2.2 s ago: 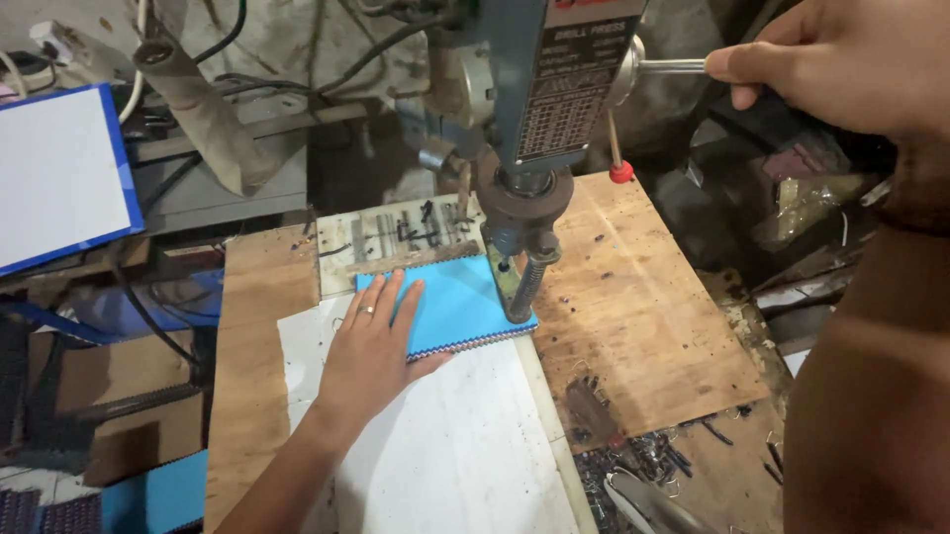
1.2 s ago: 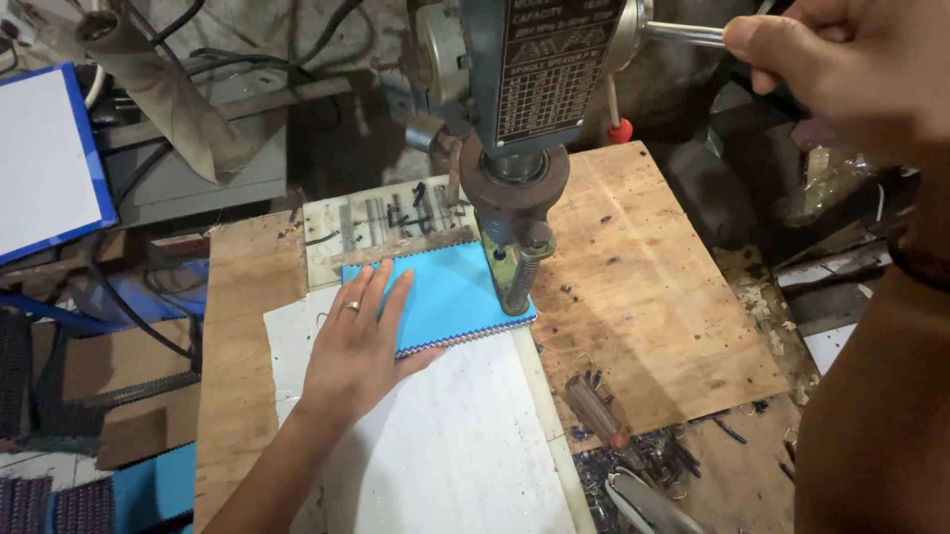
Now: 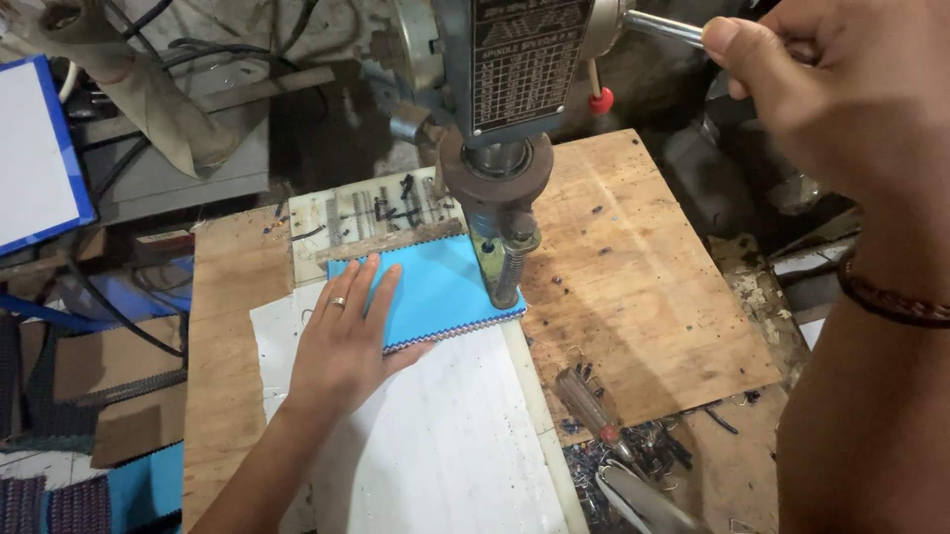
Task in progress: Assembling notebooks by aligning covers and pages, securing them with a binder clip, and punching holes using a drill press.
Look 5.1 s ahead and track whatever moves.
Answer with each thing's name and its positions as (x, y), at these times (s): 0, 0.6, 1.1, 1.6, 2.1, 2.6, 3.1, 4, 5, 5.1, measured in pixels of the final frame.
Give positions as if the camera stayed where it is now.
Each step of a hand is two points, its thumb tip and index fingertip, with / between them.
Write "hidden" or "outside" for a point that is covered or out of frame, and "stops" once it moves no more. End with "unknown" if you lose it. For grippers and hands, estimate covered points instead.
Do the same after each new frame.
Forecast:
drill press feed handle with red knob: (672, 30) (670, 36) (671, 40) (670, 44) (674, 48) (699, 64) (703, 72) (699, 79) (690, 85) (688, 86)
right hand: (713, 26)/(749, 105) (711, 32)/(743, 103) (711, 35)/(733, 112) (712, 38)/(734, 121) (717, 48)/(748, 133) (699, 93)/(761, 151) (707, 96)/(759, 156) (700, 98)/(756, 161) (688, 101)/(731, 166) (688, 101)/(733, 166)

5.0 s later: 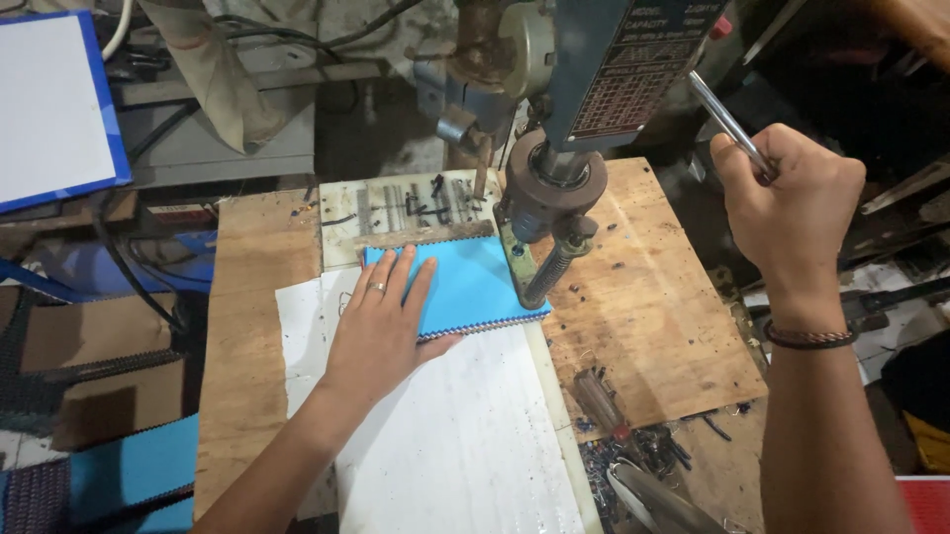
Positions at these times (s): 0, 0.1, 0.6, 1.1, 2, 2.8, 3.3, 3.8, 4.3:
drill press feed handle with red knob: (729, 123) (727, 124) (724, 125) (721, 127) (714, 129) (711, 129) stops
left hand: (461, 338)/(429, 260) (461, 338)/(430, 260) (462, 338)/(430, 260) (462, 338)/(430, 260) (462, 337)/(430, 260) (461, 338)/(429, 261) (465, 510)/(453, 459) unknown
right hand: (724, 137)/(759, 197) (724, 137)/(761, 197) (719, 136)/(748, 193) (719, 138)/(746, 195) (714, 140)/(742, 199) (707, 148)/(745, 201) (705, 145)/(737, 203) stops

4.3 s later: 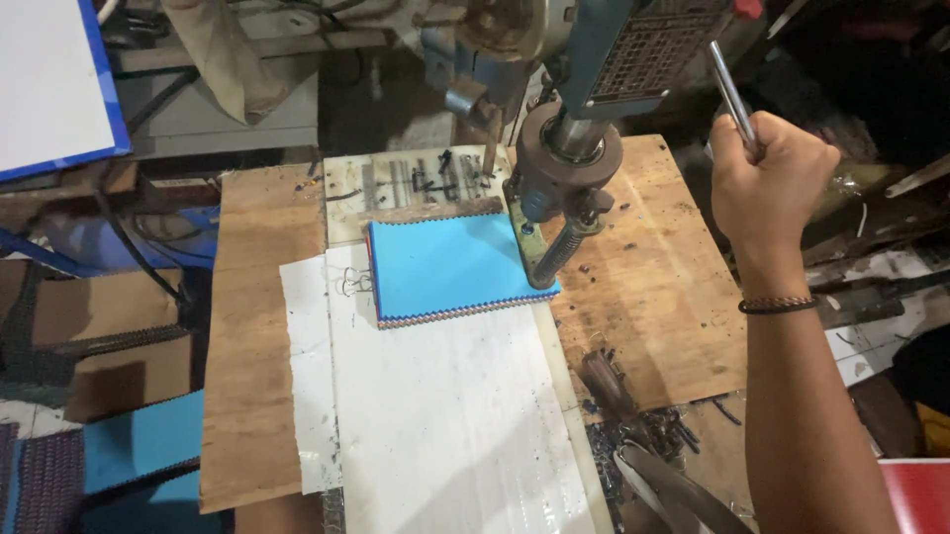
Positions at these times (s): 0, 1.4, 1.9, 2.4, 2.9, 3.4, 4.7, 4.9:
drill press feed handle with red knob: (733, 96) (725, 93) (721, 94) (718, 93) (714, 97) stops
right hand: (730, 116)/(765, 178) (717, 115)/(747, 166) (695, 120)/(722, 165) (695, 119)/(723, 161) (697, 115)/(724, 158) (698, 112)/(720, 157) (695, 103)/(714, 146) (695, 103)/(713, 145)

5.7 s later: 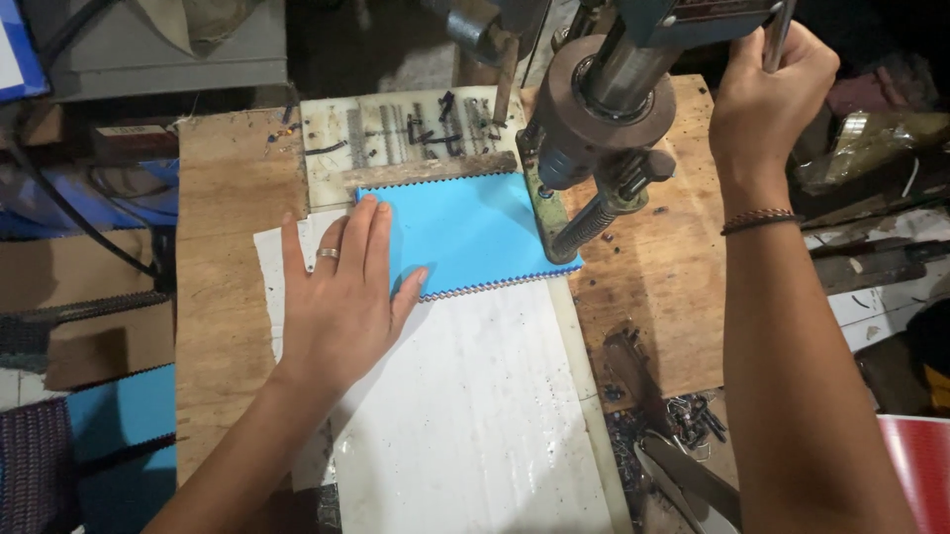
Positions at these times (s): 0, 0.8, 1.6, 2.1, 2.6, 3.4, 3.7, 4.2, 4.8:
left hand: (430, 266)/(382, 210) (431, 266)/(381, 211) (431, 267)/(381, 207) (426, 264)/(386, 208) (426, 298)/(416, 259) (385, 254)/(344, 277) (391, 252)/(332, 264) (394, 253)/(349, 265) (406, 268)/(364, 269)
right hand: (755, 19)/(765, 89) outside/(767, 79) (729, 43)/(773, 63) unknown

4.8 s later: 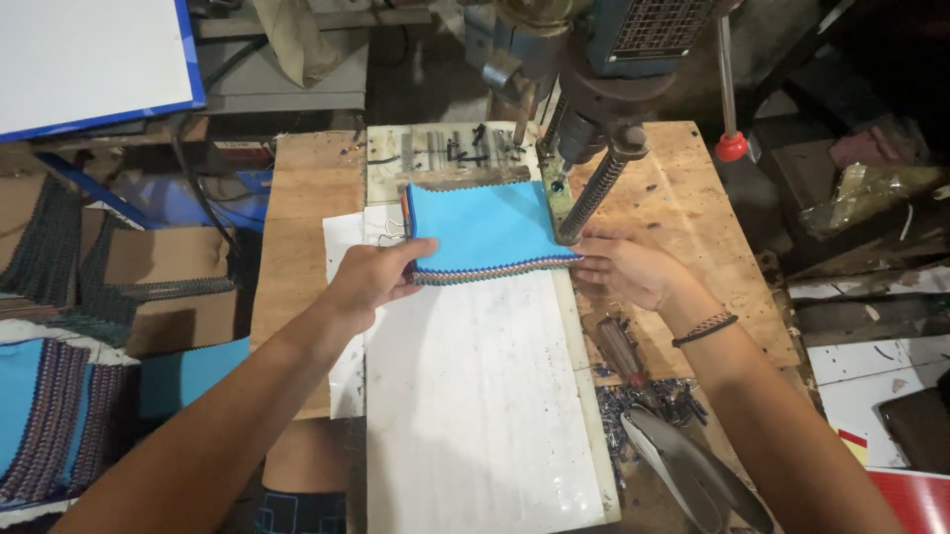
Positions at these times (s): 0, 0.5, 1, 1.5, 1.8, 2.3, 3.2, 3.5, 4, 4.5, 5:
clipped stack of blue and green sheets: (487, 231) (492, 258) (469, 372) (450, 407) stops
brown-handled screwdriver: (625, 357) (625, 357) (621, 358) (617, 359) (653, 313) (603, 336) (545, 350) (529, 335) (567, 347) (626, 359) (633, 389)
left hand: (439, 245)/(405, 253) (451, 276)/(424, 291) (415, 423)/(399, 411) (373, 461)/(361, 467) (499, 344)/(453, 326) (507, 349)/(459, 330) (507, 333)/(494, 301) (504, 331)/(495, 304) (505, 329)/(490, 301) (502, 332)/(487, 304) (483, 353)/(481, 293)
right hand: (567, 243)/(569, 235) (559, 248)/(566, 238) (555, 344)/(558, 294) (616, 382)/(628, 350) (654, 351)/(660, 298) (599, 365)/(609, 305) (546, 378)/(546, 324) (529, 365)/(528, 309) (565, 381)/(566, 312) (634, 378)/(627, 345) (473, 347)/(474, 294)

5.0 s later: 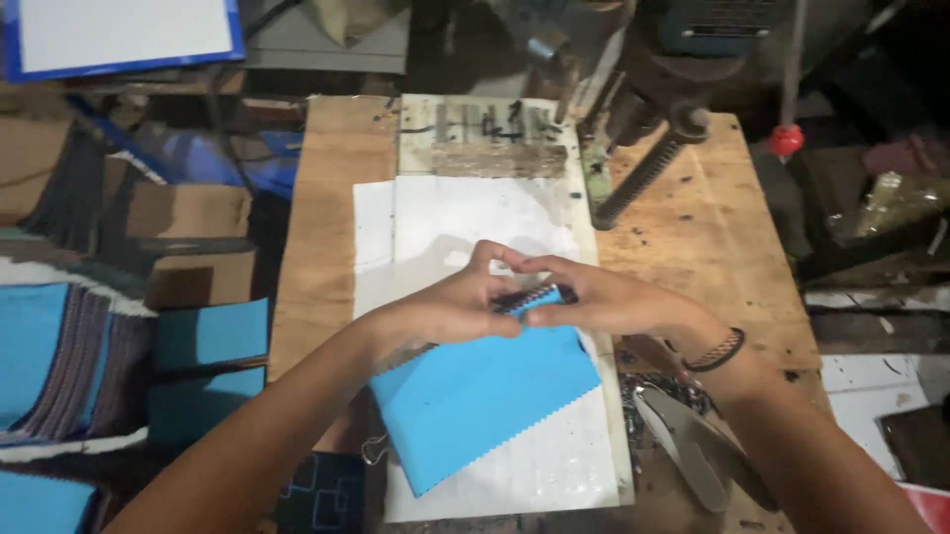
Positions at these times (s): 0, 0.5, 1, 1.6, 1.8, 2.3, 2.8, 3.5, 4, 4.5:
clipped stack of blue and green sheets: (484, 389) (511, 394) (499, 289) (490, 341) (489, 339) (488, 341) (495, 338) (477, 347) (496, 324) (544, 224)
left hand: (520, 333)/(517, 274) (500, 403)/(463, 340) (421, 319)/(425, 302) (421, 424)/(406, 366) (417, 415)/(410, 370) (404, 399)/(380, 359) (409, 323)/(385, 356) (394, 336)/(367, 334) (420, 317)/(391, 297) (476, 213)/(447, 204)
right hand: (513, 326)/(510, 274) (563, 340)/(549, 285) (575, 335)/(588, 305) (490, 381)/(476, 352) (445, 343)/(433, 324) (437, 318)/(433, 278) (554, 305)/(578, 307) (535, 299)/(562, 292) (574, 289)/(588, 269) (617, 199)/(614, 190)

